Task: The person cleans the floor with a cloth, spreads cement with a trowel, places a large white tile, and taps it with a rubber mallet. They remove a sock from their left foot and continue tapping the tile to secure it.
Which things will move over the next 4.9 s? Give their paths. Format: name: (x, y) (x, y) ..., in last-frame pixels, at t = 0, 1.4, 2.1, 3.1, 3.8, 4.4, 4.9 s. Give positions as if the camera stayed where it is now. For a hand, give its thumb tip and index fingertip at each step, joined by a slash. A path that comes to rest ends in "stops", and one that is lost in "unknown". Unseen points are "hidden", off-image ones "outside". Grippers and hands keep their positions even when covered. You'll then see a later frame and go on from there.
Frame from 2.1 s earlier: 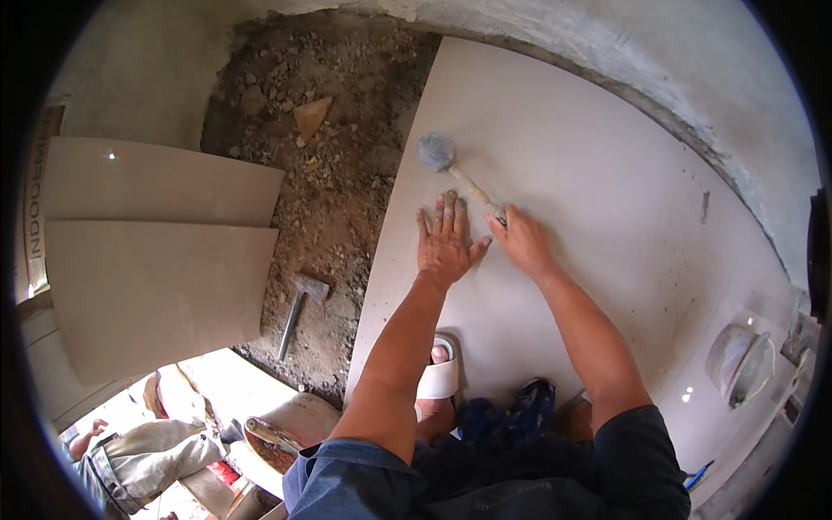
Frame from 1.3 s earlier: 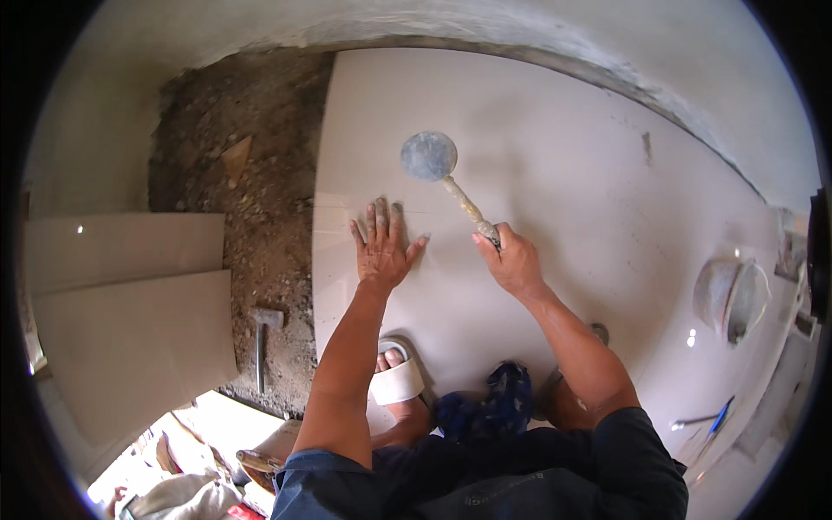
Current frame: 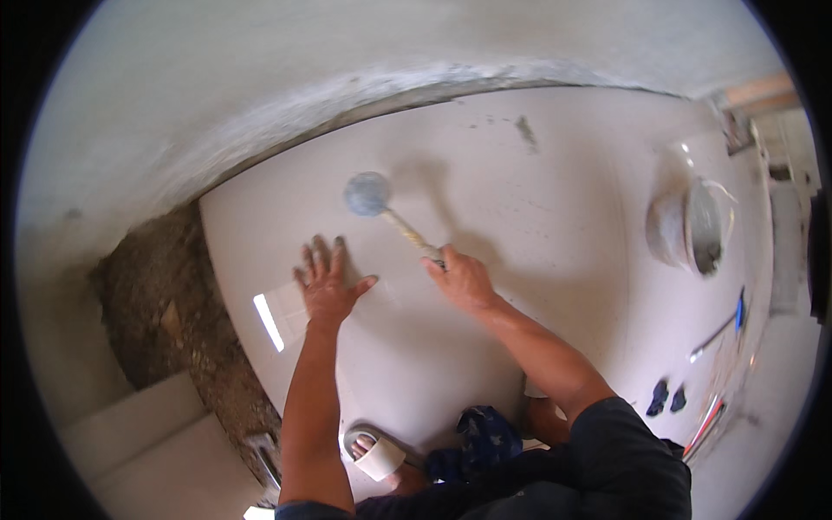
rubber mallet with wooden handle: (391, 217) (478, 267) stops
rectangular white tile: (175, 474) (175, 474) (175, 474) (175, 474) (175, 474) (163, 467) (198, 489)
left hand: (376, 283)/(337, 240) outside outside outside outside outside outside
right hand: (425, 264)/(446, 266) (610, 250)/(615, 228) (735, 463)/(737, 442) unknown

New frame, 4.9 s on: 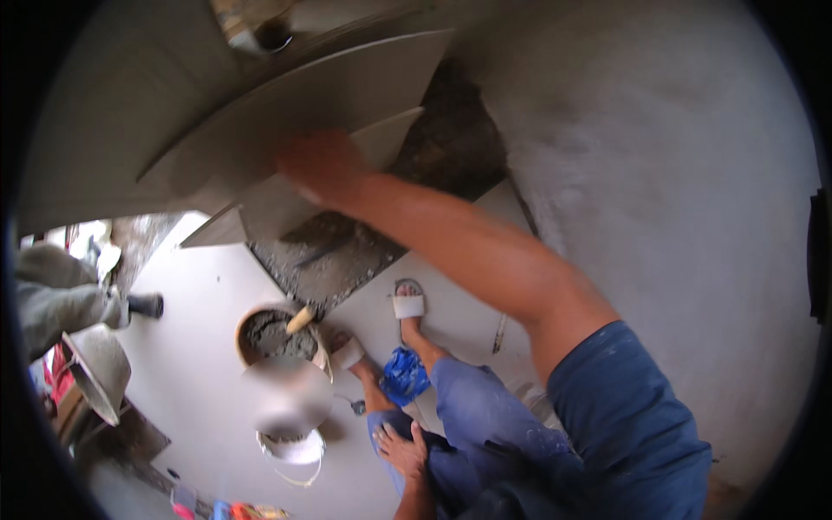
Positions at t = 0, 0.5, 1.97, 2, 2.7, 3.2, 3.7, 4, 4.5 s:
rectangular white tile: (299, 185) (370, 209) (533, 431) (533, 431) (540, 431) (530, 423) (530, 445) (528, 444) (547, 437)
left hand: (416, 424)/(384, 425) (418, 422)/(385, 421) (347, 480)/(313, 468) (338, 479)/(304, 468) (310, 475)/(283, 465) (305, 466)/(286, 458) (287, 449)/(266, 439) (341, 492)/(323, 489) (440, 465)/(417, 453)
right hand: (292, 168)/(291, 159) (383, 228)/(381, 219) (562, 476)/(560, 471) (562, 477)/(560, 472) (561, 487)/(560, 481) (554, 482)/(556, 474) (561, 486)/(557, 483) (562, 482)/(558, 479) (576, 474)/(573, 472)

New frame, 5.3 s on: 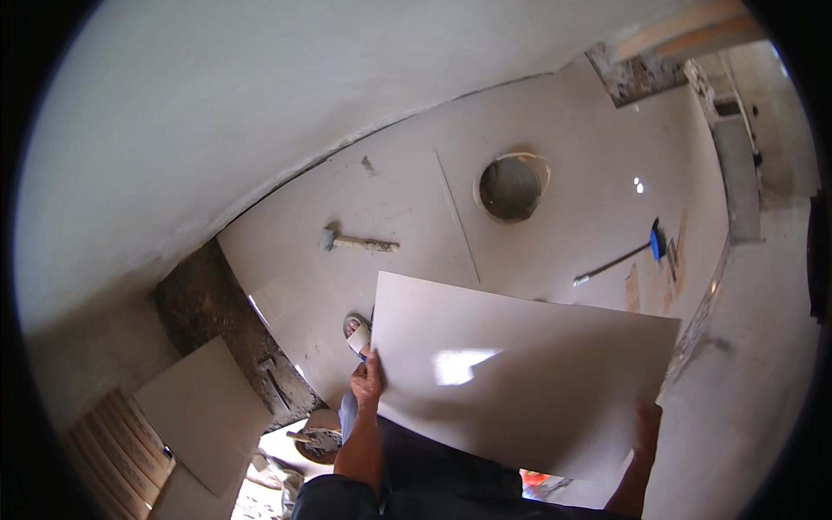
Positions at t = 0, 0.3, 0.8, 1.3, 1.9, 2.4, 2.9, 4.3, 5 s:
rectangular white tile: (517, 374) (467, 330) (442, 266) (444, 253) (449, 252) (462, 274) (464, 269) (272, 173) (278, 167)
left hand: (370, 355)/(376, 369) (355, 310)/(356, 320) (364, 254)/(369, 272) (370, 251)/(371, 262) (375, 248)/(371, 253) (392, 258)/(395, 270) (389, 263)/(393, 273) (210, 238)/(205, 240) (211, 237)/(204, 240)
right hand: (637, 404)/(634, 408) (568, 335)/(570, 341) (524, 270)/(526, 282) (518, 259)/(521, 271) (521, 255)/(524, 267) (540, 292)/(543, 289) (554, 296)/(555, 300) (353, 143)/(367, 139) (336, 143)/(353, 140)

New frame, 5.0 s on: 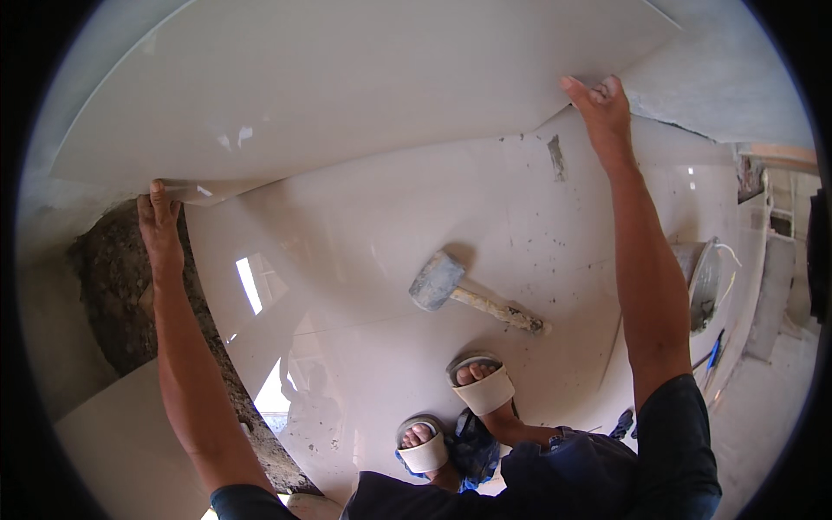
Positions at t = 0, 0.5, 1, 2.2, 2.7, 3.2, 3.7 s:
rectangular white tile: (364, 75) (352, 78) (318, 96) (313, 101) stops
left hand: (152, 184)/(152, 184) (157, 180)/(156, 178) (304, 277)/(279, 257) outside outside outside outside
right hand: (561, 78)/(593, 95) (560, 79)/(585, 81) (588, 77)/(596, 73) (645, 511)/(663, 472) outside unknown

